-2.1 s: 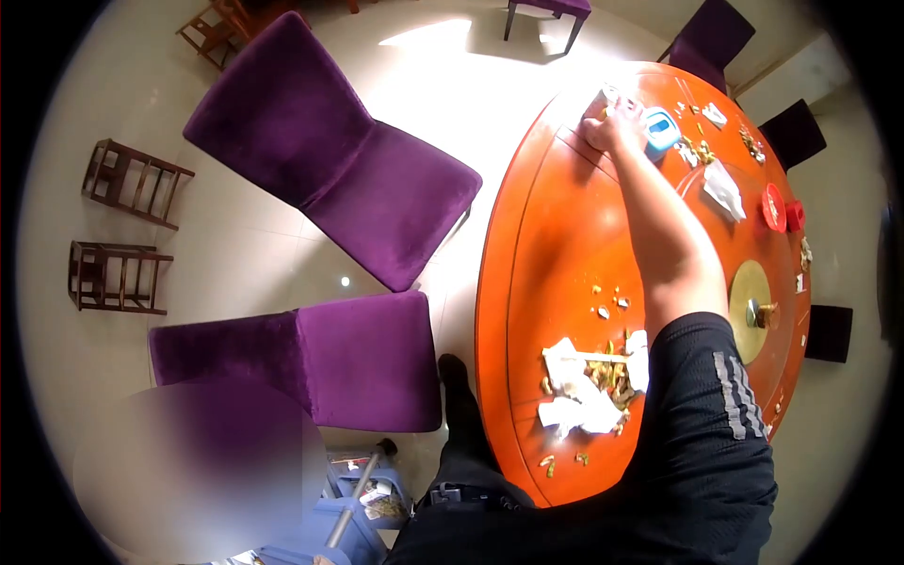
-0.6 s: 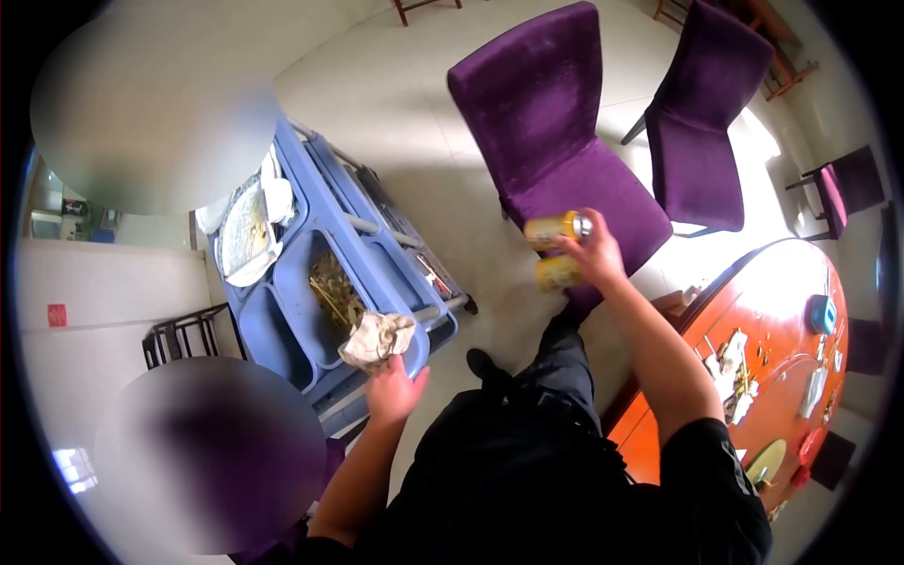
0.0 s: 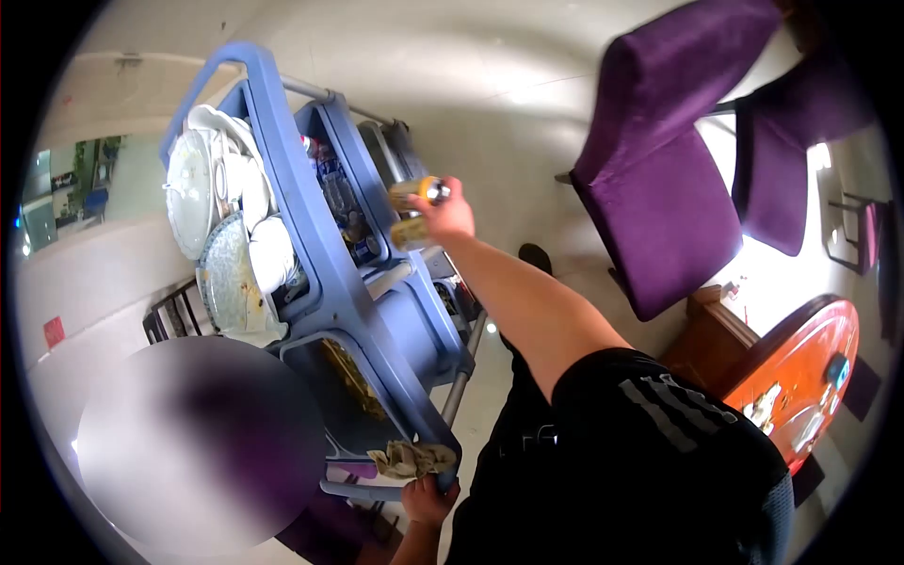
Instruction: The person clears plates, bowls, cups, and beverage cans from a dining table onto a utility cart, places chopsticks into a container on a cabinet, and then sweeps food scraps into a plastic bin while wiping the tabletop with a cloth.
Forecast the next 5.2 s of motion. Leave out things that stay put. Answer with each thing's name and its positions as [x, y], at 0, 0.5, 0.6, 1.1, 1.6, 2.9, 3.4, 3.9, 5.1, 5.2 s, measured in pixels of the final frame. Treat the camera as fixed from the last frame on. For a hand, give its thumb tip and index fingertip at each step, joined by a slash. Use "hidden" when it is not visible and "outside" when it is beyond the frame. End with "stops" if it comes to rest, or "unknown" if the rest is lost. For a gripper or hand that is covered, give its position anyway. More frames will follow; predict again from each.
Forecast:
blue utility cart: [318, 282] [334, 333] [339, 328] [314, 388] [441, 490] stops
beige cleaning cloth: [412, 459] [412, 459] [412, 459] [411, 464] [562, 447] [536, 489] outside [613, 491] [614, 498] [614, 518]
blue plastic waste bin: hidden hidden hidden hidden hidden [483, 363] [522, 396] [537, 416] [529, 409] [528, 408]
left hand: [454, 481]/[432, 474] [479, 494]/[460, 487] [486, 485]/[465, 477] [446, 480]/[435, 460] [445, 442]/[446, 435] [433, 375]/[438, 364] [467, 396]/[469, 385] [488, 444]/[492, 425] [474, 436]/[479, 415] [474, 433]/[479, 412]
right hand: [412, 201]/[444, 183] [422, 258]/[436, 248] [448, 267]/[462, 255] [457, 453]/[450, 445] [559, 460]/[565, 459] [530, 512]/[534, 509] outside [584, 538]/[585, 531] [619, 521]/[625, 516] [624, 541]/[629, 537]

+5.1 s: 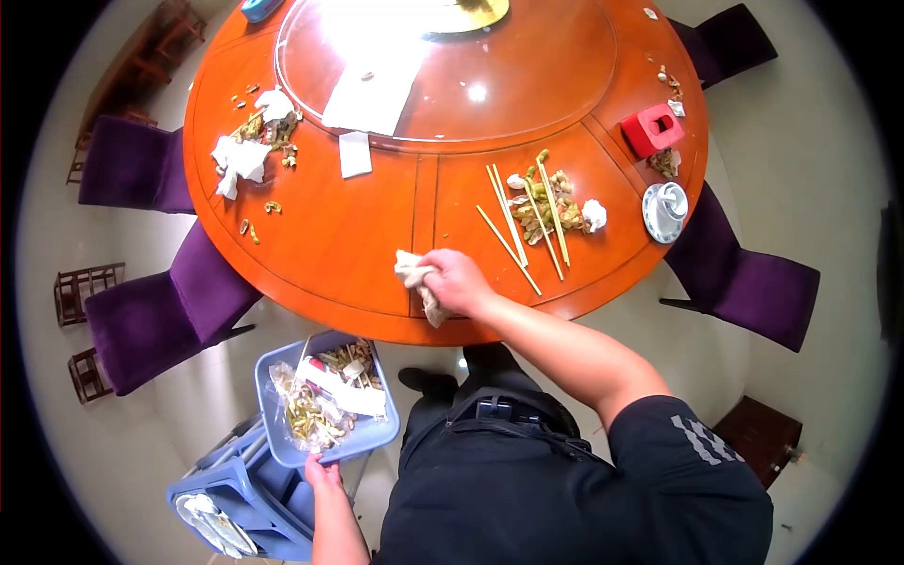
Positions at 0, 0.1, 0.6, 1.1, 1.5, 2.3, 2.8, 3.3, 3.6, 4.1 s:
beige cleaning cloth: [421, 282] [451, 273] [607, 129] [604, 174] [551, 188] [369, 361] [580, 219] [358, 307] [469, 309] [603, 257]
blue plastic waste bin: [326, 398] [327, 398] [325, 401] [332, 396] [358, 386] [368, 387] [367, 380] [355, 382] [361, 368] [351, 370]
pile of chopsticks and food scraps: [537, 212] [537, 212] [537, 212] [537, 212] [515, 228] [336, 382] stops
left hand: [317, 453]/[313, 443] [316, 452]/[313, 442] [314, 453]/[313, 446] [319, 452]/[315, 445] [333, 427]/[329, 427] [348, 420]/[344, 421] [338, 418]/[335, 418] [332, 419]/[328, 417] [334, 411]/[331, 412] [324, 412]/[322, 413]
right hand: [431, 275]/[427, 263] [464, 250]/[459, 242] [635, 168]/[633, 160] [600, 182]/[604, 158] [544, 208]/[535, 184] [376, 356]/[358, 342] [575, 231]/[581, 205] [358, 341]/[342, 322] [482, 323]/[472, 305] [593, 258]/[610, 242]

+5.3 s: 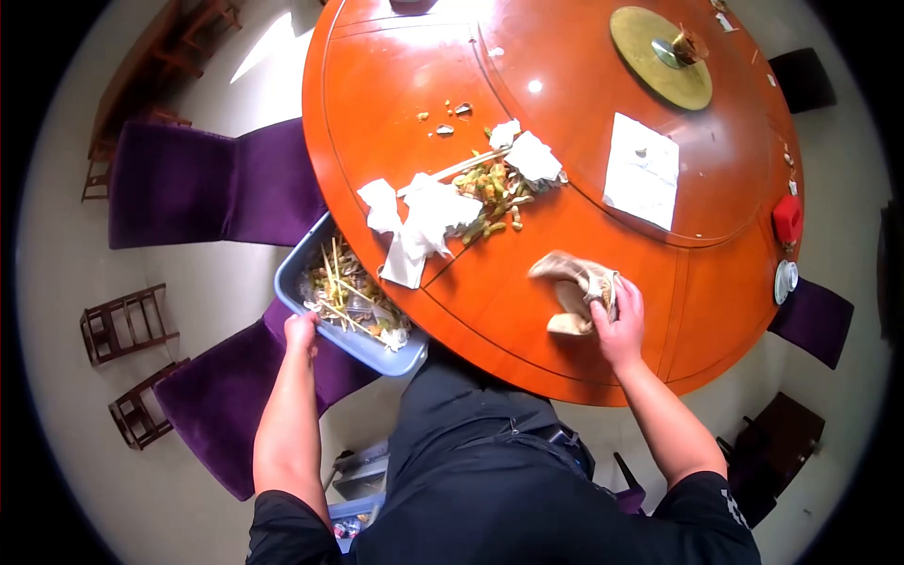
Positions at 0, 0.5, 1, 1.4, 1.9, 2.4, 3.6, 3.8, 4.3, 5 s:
beige cleaning cloth: [576, 290] [614, 255] [563, 265] [461, 268] [609, 322] [386, 262] [416, 239] [361, 209] [476, 323] [422, 379]
blue plastic waste bin: [350, 299] [322, 269] [355, 288] [380, 283] [362, 268] [346, 232] [346, 226] [341, 213] [346, 160] [349, 103]
pile of crumpled napkins and scraps: [459, 198] [459, 198] [482, 244] [384, 226] [317, 185] [317, 185] hidden hidden hidden hidden
left hand: [315, 317]/[313, 317] [286, 285]/[286, 282] [321, 283]/[322, 281] [343, 281]/[346, 276] [330, 254]/[333, 252] [322, 226]/[322, 225] [317, 204]/[316, 205] [319, 195]/[319, 195] [314, 143]/[311, 142] [322, 84]/[320, 84]
right hand: [590, 309]/[604, 283] [599, 267]/[618, 252] [526, 265]/[541, 238] [429, 282]/[425, 260] [600, 336]/[610, 316] [378, 274]/[367, 250] [401, 250]/[405, 233] [365, 215]/[370, 192] [477, 360]/[487, 358] [435, 448]/[444, 450]

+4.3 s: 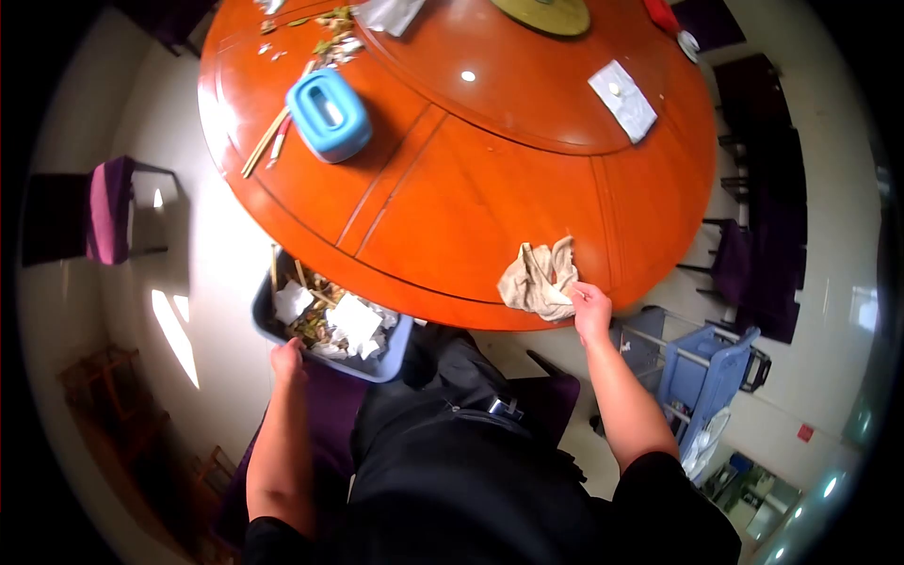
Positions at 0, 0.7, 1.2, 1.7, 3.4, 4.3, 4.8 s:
beige cleaning cloth: [541, 277] [573, 347] [610, 340] [609, 314] [635, 259] [612, 187] [593, 178]
blue plastic waste bin: [331, 318] [270, 288] [270, 284] [272, 286] [218, 460] [235, 469] [242, 458]
left hand: [299, 342]/[296, 344] [238, 307]/[238, 309] [237, 298]/[236, 301] [239, 306]/[237, 310] [224, 502]/[231, 495] [258, 523]/[260, 515] [259, 509]/[261, 500]
right hand: [572, 293]/[573, 284] [633, 363]/[635, 357] [671, 355]/[669, 349] [684, 314]/[677, 307] [633, 264]/[631, 260] [603, 197]/[599, 168] [571, 171]/[592, 148]

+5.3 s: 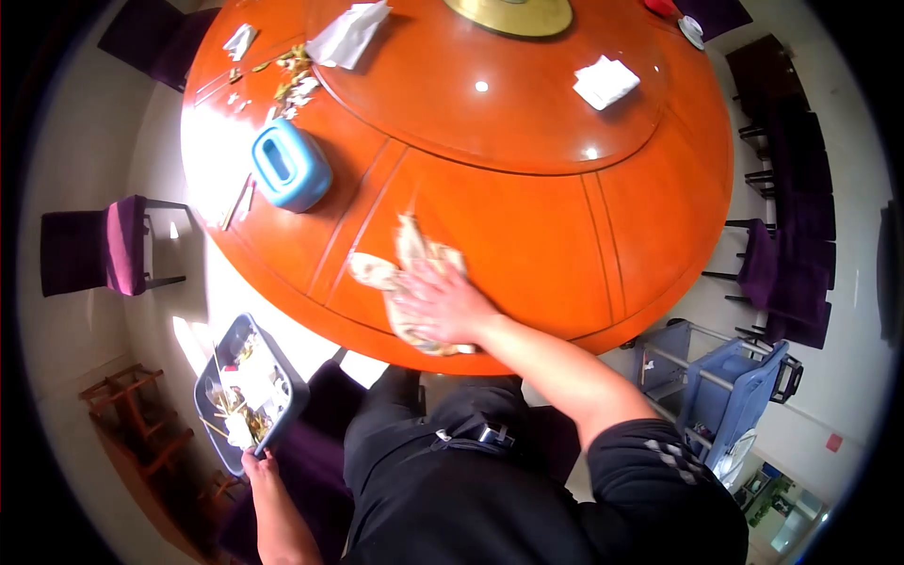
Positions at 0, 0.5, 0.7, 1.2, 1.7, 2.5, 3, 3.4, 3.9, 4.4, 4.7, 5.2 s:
beige cleaning cloth: [417, 287] [596, 251] [407, 297] [504, 297] [504, 297] [504, 297] [504, 297] [504, 297] [531, 292] [340, 222] [505, 297] [511, 238]
blue plastic waste bin: [250, 393] [272, 369] [298, 369] [293, 345] [278, 318] [300, 286] [295, 279] [301, 281] [300, 280] [303, 261] [293, 249] [273, 245]
blue tissue box: [291, 165] [291, 165] [291, 165] [376, 206] [559, 163] [586, 100] stops
chopsticks in red and white wrapper: [250, 198] [250, 198] [250, 198] [250, 198] [250, 198] [423, 205] [406, 193] [409, 169] [578, 54] stops
pair of wooden chopsticks: [237, 202] [237, 202] [237, 202] [237, 202] [237, 202] [237, 202] [237, 202] [237, 202] [237, 202] [295, 238] [283, 222] hidden
left hand: [250, 446]/[256, 440] [259, 424]/[257, 427] [273, 416]/[269, 418] [269, 391]/[264, 390] [245, 355]/[242, 357] [261, 309]/[259, 308] [256, 308]/[256, 307] [262, 308]/[262, 307] [263, 302]/[262, 301] [267, 275]/[265, 274] [256, 266]/[255, 265] [240, 256]/[239, 255]
right hand: [423, 325]/[408, 291] [570, 250]/[590, 228] [411, 329]/[400, 310] [398, 302]/[395, 253] [564, 215]/[594, 201] [433, 279]/[451, 274] [434, 269]/[451, 268] [490, 285]/[498, 273] [550, 308]/[555, 282] [362, 281]/[364, 249] [503, 321]/[527, 294] [509, 255]/[534, 230]

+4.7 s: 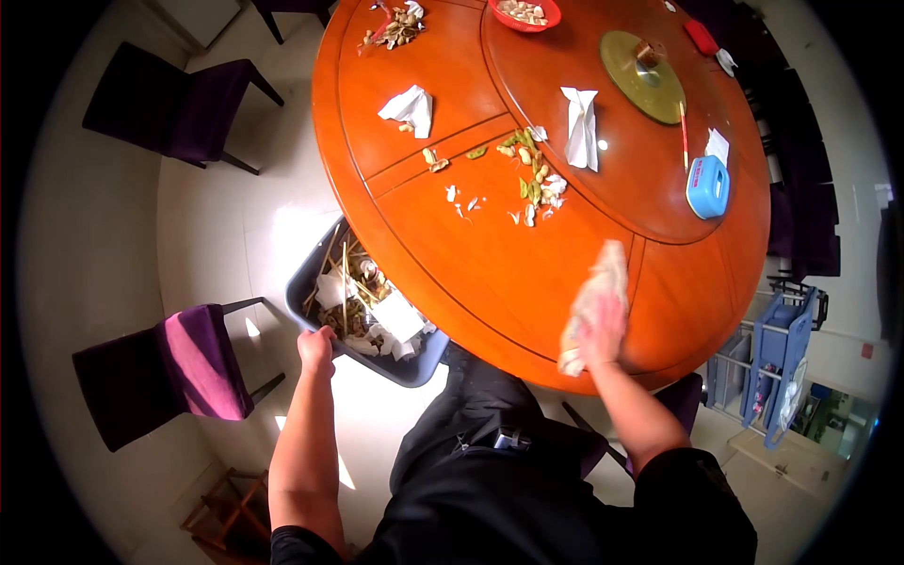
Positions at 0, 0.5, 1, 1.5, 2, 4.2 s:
beige cleaning cloth: [595, 307] [596, 257] [407, 248] [539, 216] [577, 166] [461, 238]
blue plastic waste bin: [364, 307] [342, 307] [313, 296] [326, 269] [297, 285] [337, 260]
long white napkin: [581, 129] [581, 129] [581, 129] [581, 129] [538, 171] hidden
left hand: [330, 332]/[329, 332] [310, 327]/[309, 326] [283, 302]/[283, 301] [291, 267]/[291, 264] [273, 281]/[274, 279] [287, 262]/[287, 260]
right hand: [582, 323]/[598, 295] [579, 265]/[594, 236] [390, 301]/[391, 271] [564, 267]/[573, 240] [559, 186]/[555, 183] [452, 302]/[465, 273]

